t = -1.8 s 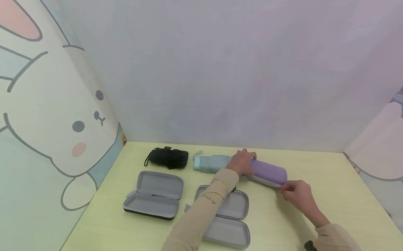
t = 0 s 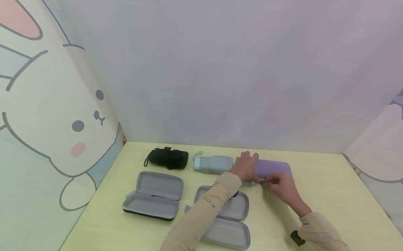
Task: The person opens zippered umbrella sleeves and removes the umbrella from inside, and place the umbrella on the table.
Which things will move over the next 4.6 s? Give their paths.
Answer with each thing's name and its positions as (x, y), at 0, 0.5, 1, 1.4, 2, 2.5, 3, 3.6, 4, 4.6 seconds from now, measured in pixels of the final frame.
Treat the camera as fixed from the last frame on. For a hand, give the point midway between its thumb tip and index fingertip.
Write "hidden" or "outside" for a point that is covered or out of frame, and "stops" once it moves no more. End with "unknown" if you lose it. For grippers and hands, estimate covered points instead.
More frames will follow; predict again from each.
purple zippered umbrella case: (269, 171) (269, 173) (274, 176) (274, 180) (272, 186) (273, 187) (272, 186) (270, 181) (266, 177) (269, 179)
folded purple patterned umbrella: hidden hidden hidden (267, 168) (263, 171) (263, 171) (261, 170) (268, 159) (278, 172) (278, 209)
left hand: (261, 171) (261, 173) (266, 173) (271, 180) (270, 202) (269, 204) (269, 202) (267, 196) (262, 187) (263, 185)
right hand: (269, 184) (288, 175) (294, 169) (294, 165) (272, 171) (269, 174) (268, 174) (277, 164) (291, 177) (291, 212)

